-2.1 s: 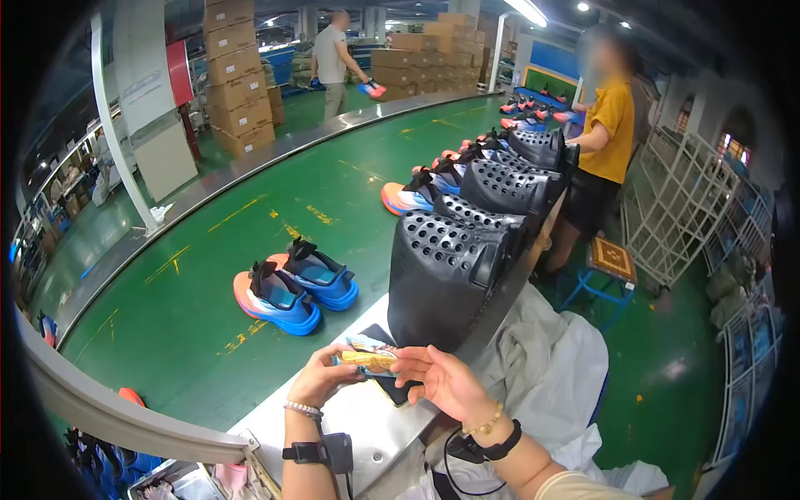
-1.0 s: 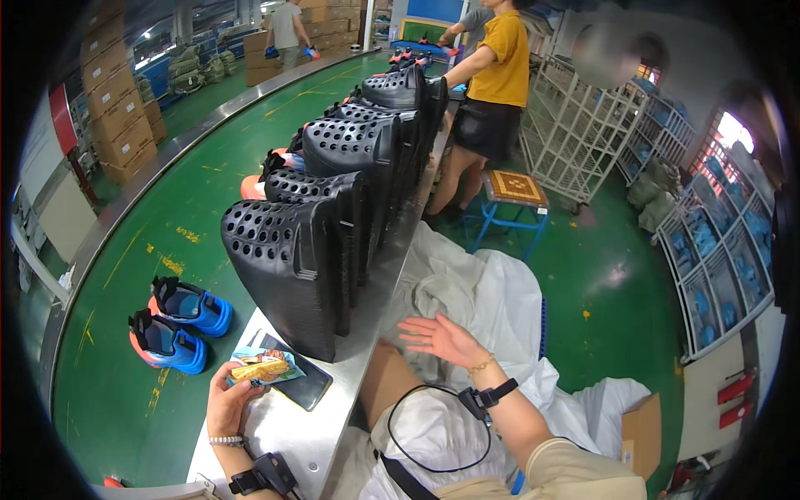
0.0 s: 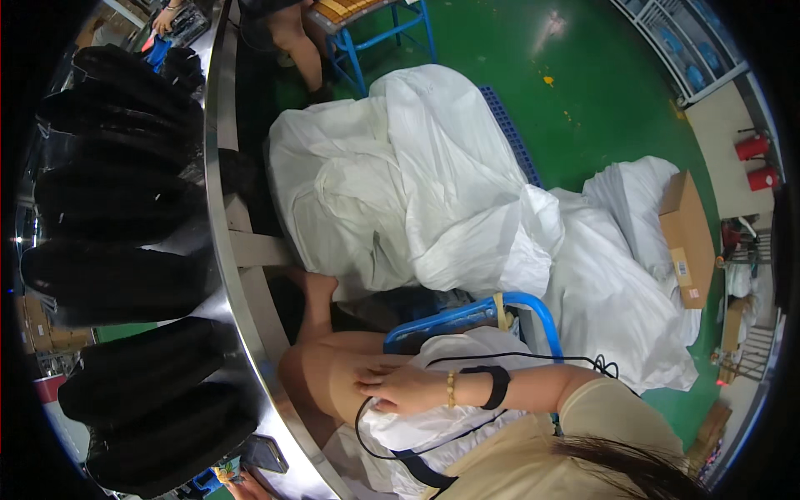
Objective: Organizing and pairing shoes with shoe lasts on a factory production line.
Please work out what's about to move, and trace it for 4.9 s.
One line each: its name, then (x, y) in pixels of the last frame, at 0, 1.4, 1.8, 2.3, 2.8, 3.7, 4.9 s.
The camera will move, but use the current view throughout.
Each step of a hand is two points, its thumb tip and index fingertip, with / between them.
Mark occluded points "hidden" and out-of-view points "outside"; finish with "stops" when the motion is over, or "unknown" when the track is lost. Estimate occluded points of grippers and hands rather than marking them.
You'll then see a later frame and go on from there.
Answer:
colorful snack packet: (229, 471) (227, 466) (225, 466) (222, 468) (222, 465) (220, 484) (233, 455)
left hand: (205, 442)/(194, 423) (238, 475)/(225, 462) (238, 472)/(226, 462) (237, 469)/(226, 461) (236, 467)/(226, 459) (239, 468)/(226, 457) (237, 448)/(215, 437)
right hand: (377, 407)/(365, 391) (287, 405)/(233, 371) (281, 454)/(196, 413) (256, 476)/(262, 486) (249, 470)/(244, 475) (226, 468)/(223, 462) unknown

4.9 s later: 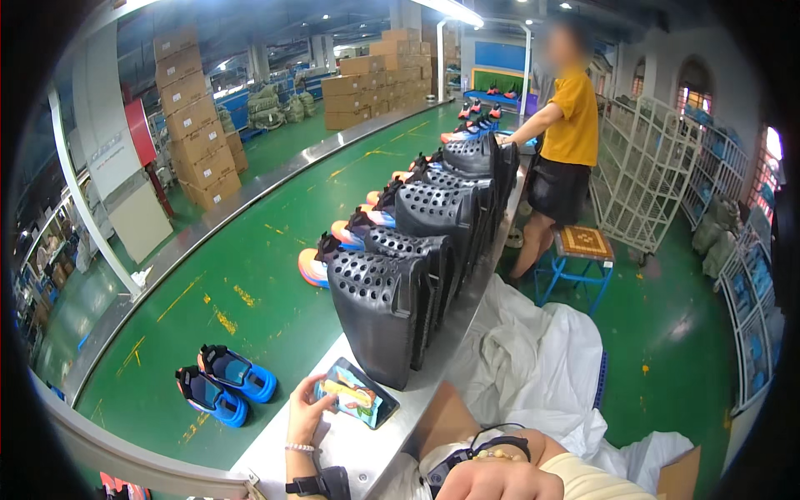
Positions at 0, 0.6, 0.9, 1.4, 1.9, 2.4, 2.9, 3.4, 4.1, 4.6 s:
colorful snack packet: (349, 396) (360, 383) stops
blue and coral sneaker: (211, 396) (211, 396) (217, 393) (261, 356) (257, 359) (253, 361) (247, 365) (244, 368) (252, 373) (243, 381)
blue and coral sneaker: (238, 374) (238, 374) (238, 374) (287, 334) (276, 344) stops
black perforated shoe last: (376, 282) (376, 282) (376, 282) (376, 282) (376, 282) (371, 260) (248, 360) hidden hidden hidden
left hand: (335, 397)/(325, 375) (221, 399)/(201, 400) (246, 407)/(234, 412) (255, 342)/(251, 345) (235, 348)/(228, 336) (281, 385)/(244, 370) (280, 387)/(247, 377) (279, 387)/(261, 380) (242, 399)/(240, 391) (244, 384)/(225, 369)
right hand: outside (533, 350)/(527, 343) (565, 359)/(560, 371) (537, 349)/(538, 347) (462, 276)/(469, 245) (391, 281)/(437, 247) (253, 361)/(265, 340) (250, 365)/(257, 361) (323, 395)/(316, 368) (431, 245)/(435, 215)

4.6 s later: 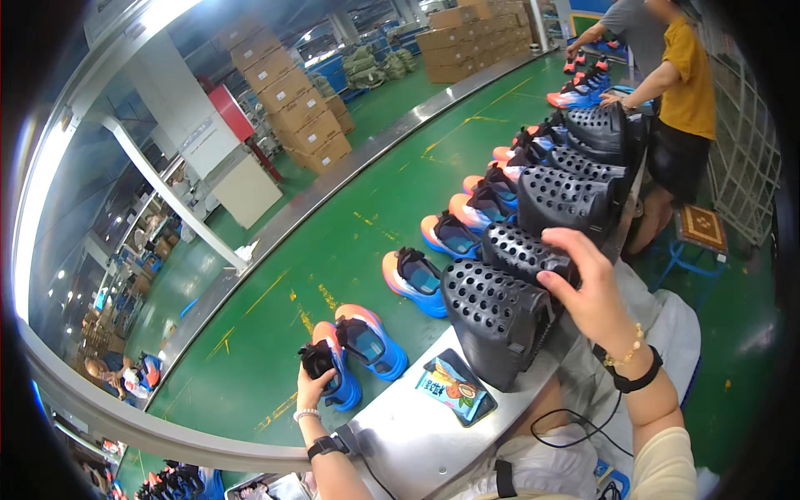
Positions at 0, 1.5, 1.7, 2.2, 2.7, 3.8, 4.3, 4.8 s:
blue and coral sneaker: (334, 369) (316, 368) (308, 385) stops
blue and coral sneaker: (371, 341) (371, 341) (356, 352) (350, 353) (353, 350) (336, 360) stops
blue and coral sneaker: (416, 282) (416, 282) (416, 282) (416, 282) (416, 282) (416, 282) (401, 308) (397, 314)
black perforated shoe last: (525, 254) (430, 336) (343, 371) hidden hidden hidden hidden hidden
black perforated shoe last: (495, 305) (495, 305) (495, 305) (495, 305) (495, 305) (495, 305) (515, 286) (518, 268)
left hand: (333, 372)/(317, 355) (320, 364)/(307, 358) (368, 377)/(358, 369) (373, 380)/(364, 372) (385, 378)/(365, 374) (349, 383)/(339, 376) (397, 296)/(388, 283) (401, 312)/(373, 285)
right hand: (543, 277)/(553, 235) (470, 380)/(485, 311) (364, 389)/(380, 356) (358, 362)/(361, 353) (356, 361)/(363, 350) (457, 387)/(510, 377) (521, 299)/(563, 270) (524, 292)/(574, 261)

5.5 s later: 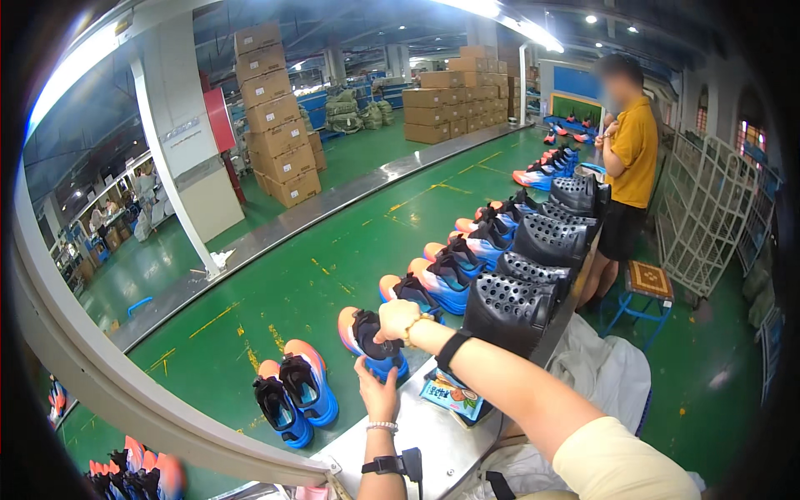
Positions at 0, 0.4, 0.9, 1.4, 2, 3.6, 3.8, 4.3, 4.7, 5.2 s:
blue and coral sneaker: (371, 345) (367, 345) (361, 342) (360, 342) (358, 343) (354, 349) (353, 351) (353, 351) (369, 340) (357, 353)
blue and coral sneaker: (410, 297) (410, 297) (410, 297) (410, 297) (410, 297) (410, 297) (410, 297) (410, 297) (410, 297) (396, 321)
black perforated shoe last: (535, 272) (535, 272) (535, 272) (535, 272) (535, 272) (526, 267) (522, 273) (529, 273) (556, 239) (418, 316)
left hand: (394, 370)/(361, 356) (396, 371)/(377, 357) (395, 374)/(375, 360) (391, 372)/(376, 362) (385, 370)/(370, 361) (348, 349)/(324, 331) (357, 351)/(341, 333) (358, 351)/(336, 337) (381, 327)/(364, 313) (425, 342)/(414, 335)
right hand: (378, 341)/(392, 325) (367, 341)/(374, 336) (364, 338)/(367, 341) (368, 343)/(370, 343) (364, 347)/(365, 345) (553, 255)/(557, 240) (548, 271)/(553, 247) (552, 282)/(560, 256) (571, 260)/(578, 235) (439, 322)/(448, 300)

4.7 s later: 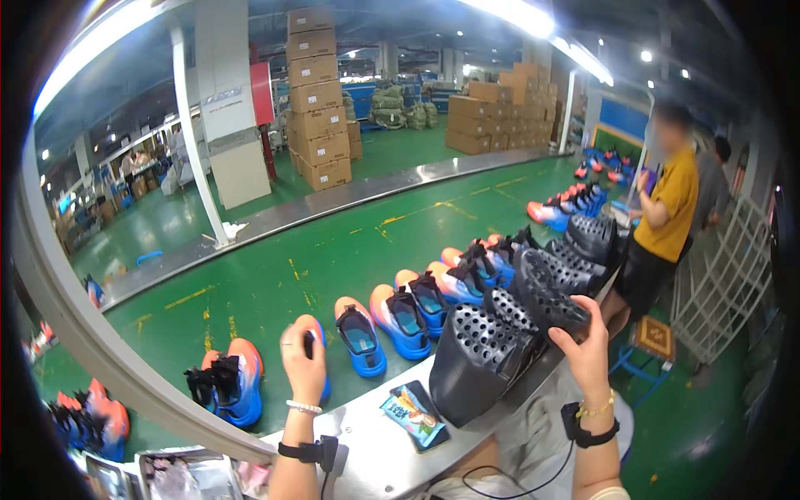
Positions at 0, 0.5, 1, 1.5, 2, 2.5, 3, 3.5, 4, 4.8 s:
blue and coral sneaker: (311, 355) (291, 366) stops
blue and coral sneaker: (360, 336) (349, 341) (346, 341) (347, 342) (343, 344) (325, 339) (317, 348) stops
blue and coral sneaker: (400, 321) (400, 321) (400, 321) (400, 321) (400, 321) (400, 321) (396, 331) (380, 332) (374, 336) (358, 337)
black perforated shoe last: (549, 294) (370, 343) (365, 332) hidden hidden hidden hidden hidden hidden hidden
black perforated shoe last: (488, 339) (488, 339) (488, 339) (488, 339) (488, 339) (488, 339) (502, 326) (494, 325) (506, 320) hidden
left hand: (325, 346)/(310, 327) (373, 371)/(365, 361) (375, 374)/(364, 362) (372, 376)/(361, 366) (370, 375)/(358, 366) (347, 367)/(331, 356) (386, 329)/(386, 324) (387, 326)/(383, 299) (348, 350)/(346, 342) (378, 368)/(361, 353)
right hand: (550, 333)/(571, 301) (374, 363)/(393, 340) (355, 350)/(363, 340) (359, 342)/(362, 340) (348, 341)/(357, 343) (326, 373)/(334, 360) (520, 331)/(551, 327) (508, 342)/(542, 332) (521, 334)/(556, 325) (361, 337)/(375, 331)

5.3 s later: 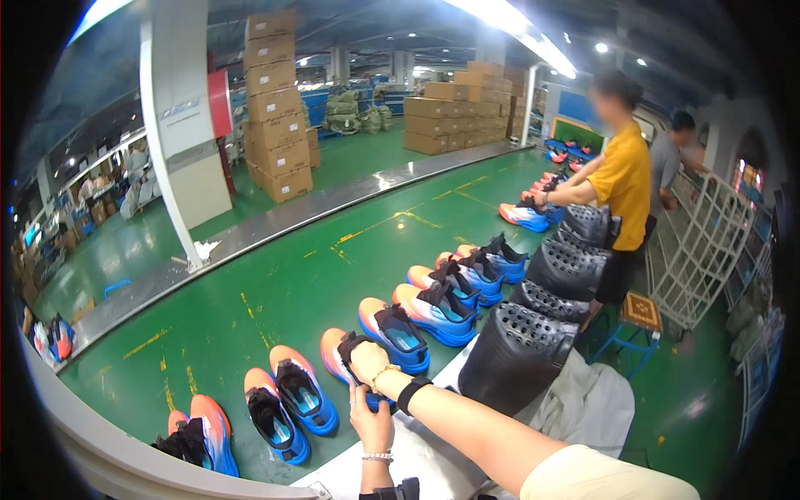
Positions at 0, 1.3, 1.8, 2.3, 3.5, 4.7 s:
blue and coral sneaker: (350, 366) (339, 369) (335, 366) (357, 371) (331, 377) (331, 377)
blue and coral sneaker: (394, 335) (394, 335) (394, 335) (394, 335) (381, 352) (365, 355)
black perforated shoe last: (551, 302) (560, 296) (560, 297) (580, 278) (383, 341) hidden
left hand: (384, 400)/(371, 389) (339, 368)/(310, 341) (328, 378)/(307, 348) (342, 344)/(334, 334) (395, 382)/(383, 368) (407, 377)/(395, 373)
right hand: (354, 357)/(358, 357) (569, 317)/(577, 289) (567, 324)/(577, 294) (585, 308)/(595, 279) (393, 353)/(397, 335) (374, 358)/(377, 351)

